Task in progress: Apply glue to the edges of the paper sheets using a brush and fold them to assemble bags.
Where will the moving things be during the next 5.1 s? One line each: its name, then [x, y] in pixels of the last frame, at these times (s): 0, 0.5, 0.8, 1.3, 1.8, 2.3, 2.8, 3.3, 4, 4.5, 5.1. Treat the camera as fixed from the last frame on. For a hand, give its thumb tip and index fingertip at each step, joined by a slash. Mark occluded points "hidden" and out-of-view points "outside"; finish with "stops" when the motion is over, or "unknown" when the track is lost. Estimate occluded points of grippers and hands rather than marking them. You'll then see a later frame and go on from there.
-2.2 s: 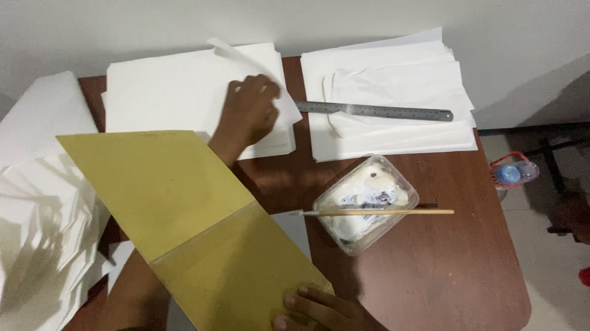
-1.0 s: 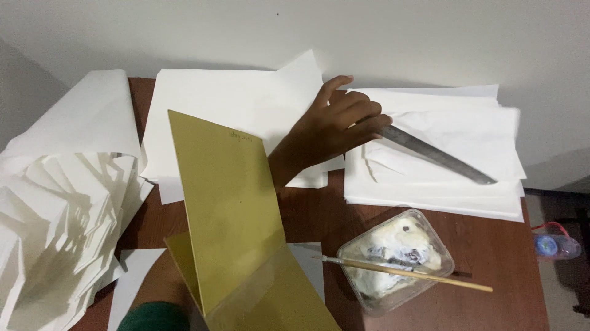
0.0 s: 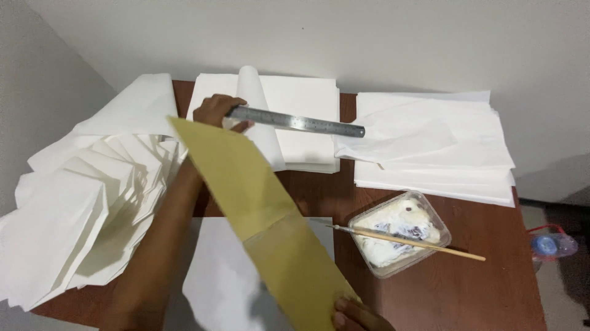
yellow cardboard template: [272, 230] [308, 221] [326, 238] [251, 274] [257, 268] [267, 273] [302, 240] [345, 222] [387, 233] [280, 227] [267, 228]
white paper sheet: [235, 280] [229, 304] [236, 291] [190, 266] [190, 266] [190, 266] [220, 279] [242, 294] [243, 287] [216, 276] [220, 282]
left hand: [253, 122]/[243, 102] [219, 294]/[216, 261] outside/[227, 301] [214, 295]/[219, 267] [212, 293]/[215, 265] [231, 314]/[223, 284] [221, 286]/[217, 256] [257, 324]/[246, 272] outside/[308, 314] [232, 302]/[236, 268] [202, 300]/[199, 260]
right hand: outside/[338, 311] outside/[373, 330] outside/[373, 324] outside [379, 285]/[381, 276] [347, 330]/[348, 324] [333, 286]/[341, 275] [369, 294]/[367, 278] [407, 325]/[421, 304] [313, 253]/[309, 239] [276, 314]/[277, 272]

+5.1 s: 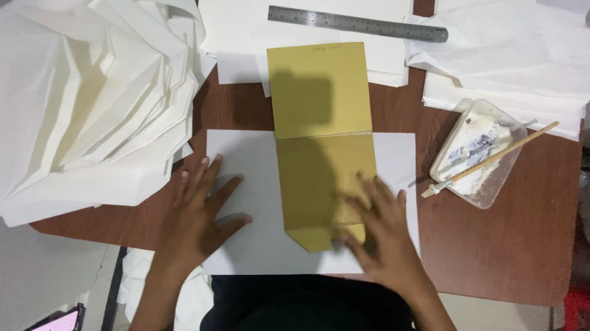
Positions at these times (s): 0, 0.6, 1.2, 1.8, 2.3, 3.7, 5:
white paper sheet: [267, 202] [262, 206] [262, 206] [262, 206] [262, 206] [262, 206] [311, 210]
left hand: [247, 221]/[239, 179] [242, 227]/[232, 181] [241, 227]/[230, 183] [240, 226]/[231, 182] [240, 226]/[231, 184] [241, 226]/[231, 183] [335, 295]/[325, 292]
right hand: [339, 237]/[343, 195] [333, 253]/[334, 214] [331, 255]/[334, 219] [334, 255]/[334, 221] [336, 255]/[334, 222] [336, 254]/[334, 221] [349, 256]/[342, 222]

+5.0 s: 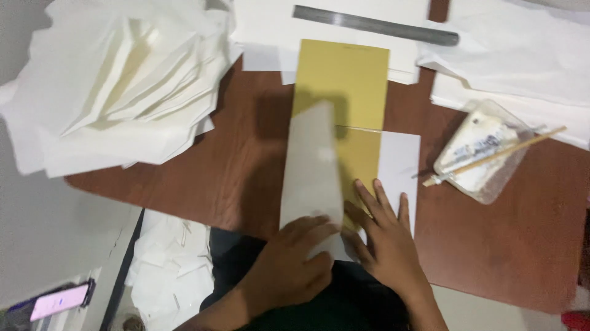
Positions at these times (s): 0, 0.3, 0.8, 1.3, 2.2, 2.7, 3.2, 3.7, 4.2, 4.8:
white paper sheet: [315, 184] [327, 186] [334, 191] [336, 194] [335, 191] [335, 191] [335, 193] [336, 192] [332, 189] [331, 187]
left hand: [330, 261]/[321, 259] [341, 253]/[333, 254] [323, 223]/[334, 169] [320, 186]/[335, 174] [322, 191]/[330, 167] [319, 190]/[327, 170] [324, 190]/[335, 158] [326, 194]/[335, 159] [327, 192]/[335, 156] [328, 192]/[338, 155]
right hand: [348, 233]/[344, 200] [350, 232]/[349, 195] [350, 233]/[346, 194] [372, 226]/[355, 200] [286, 277]/[285, 264] [280, 273]/[282, 248] [387, 223]/[402, 209] [378, 205]/[377, 212] [346, 204]/[352, 211] [345, 204]/[352, 210]

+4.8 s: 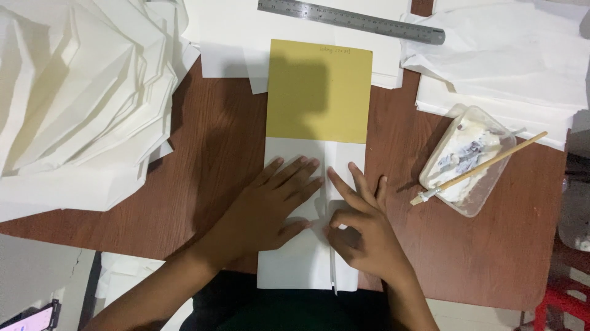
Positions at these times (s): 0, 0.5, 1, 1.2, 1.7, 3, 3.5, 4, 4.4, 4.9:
yellow cardboard template: [317, 127] [317, 127] [317, 127] [317, 127] [317, 127] [317, 127] [317, 127] [317, 127] [317, 127] [294, 129]
white paper sheet: [315, 211] [315, 215] [321, 217] [322, 219] [318, 220] [312, 232] [311, 224] [315, 239] [308, 234] [305, 242]
left hand: [312, 221]/[322, 180] [312, 224]/[324, 186] [314, 227]/[327, 192] [314, 230]/[323, 194] [314, 239]/[318, 166] [310, 209]/[323, 164] [310, 206]/[324, 169] [313, 216]/[322, 175] [306, 203]/[316, 170] [294, 201]/[302, 152]
right hand: [331, 231]/[340, 240] [327, 222]/[334, 234] [332, 217]/[341, 218] [332, 207]/[349, 166] [326, 212]/[339, 170] [318, 214]/[320, 166] [314, 298]/[319, 255] [321, 241]/[327, 195] [316, 279]/[316, 235] [332, 311]/[333, 312]

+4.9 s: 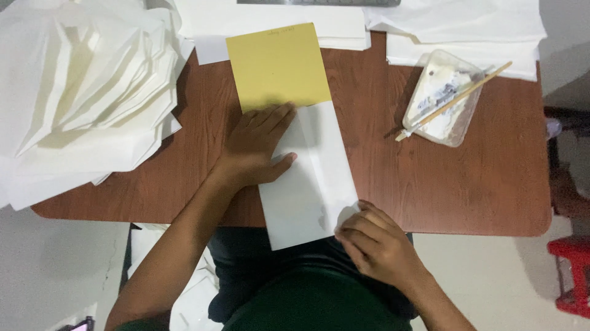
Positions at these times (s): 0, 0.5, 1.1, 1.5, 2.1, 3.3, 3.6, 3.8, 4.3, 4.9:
white paper sheet: [304, 177] [318, 182] [388, 164] stops
wooden-handled glue brush: [454, 101] [454, 101] [456, 100] [589, 67] [521, 62] [566, 79] [529, 70] [507, 73] [543, 100] [537, 71]
left hand: [293, 156]/[293, 111] [288, 158]/[291, 118] [298, 153]/[298, 117] [364, 137]/[376, 110] [407, 133]/[419, 114] [407, 133]/[420, 115] [408, 131]/[426, 117] [414, 135]/[425, 120] [413, 136]/[424, 119] [411, 141]/[421, 123]
right hand: [339, 238]/[340, 238] [422, 204]/[426, 210] [449, 109]/[450, 124] [580, 57]/[568, 64] [494, 84]/[488, 93] [517, 82]/[509, 88] [497, 81]/[489, 86] [486, 87]/[483, 93] [498, 77]/[487, 83] [499, 81]/[486, 90]

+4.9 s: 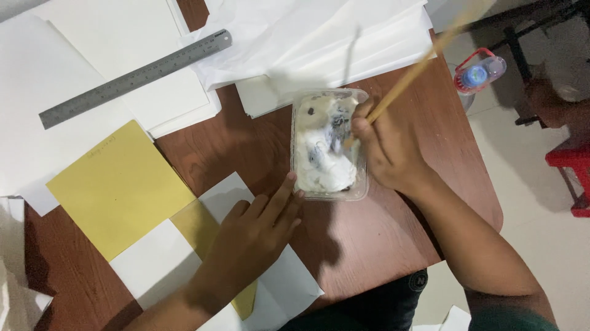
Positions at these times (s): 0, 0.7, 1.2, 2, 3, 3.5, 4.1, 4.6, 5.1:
white paper sheet: [267, 279] outside [210, 297] [213, 287] stops
wooden-handled glue brush: [410, 75] [435, 90] [357, 167] [231, 272] [179, 205] [259, 328] [229, 302] [222, 257] outside
left hand: [297, 217]/[299, 193] [296, 227]/[297, 198] [190, 308]/[164, 275] [204, 324]/[159, 274] [206, 324]/[148, 278] [207, 325]/[150, 279] outside/[153, 277] [208, 324]/[158, 274] [207, 324]/[160, 276]
right hand: [361, 120]/[357, 127] [397, 94]/[396, 99] [347, 168]/[349, 158] [212, 288]/[228, 283] [177, 261]/[191, 262] [245, 328]/[248, 312] [164, 282]/[192, 264] [198, 306]/[215, 315] [166, 305]/[192, 290]

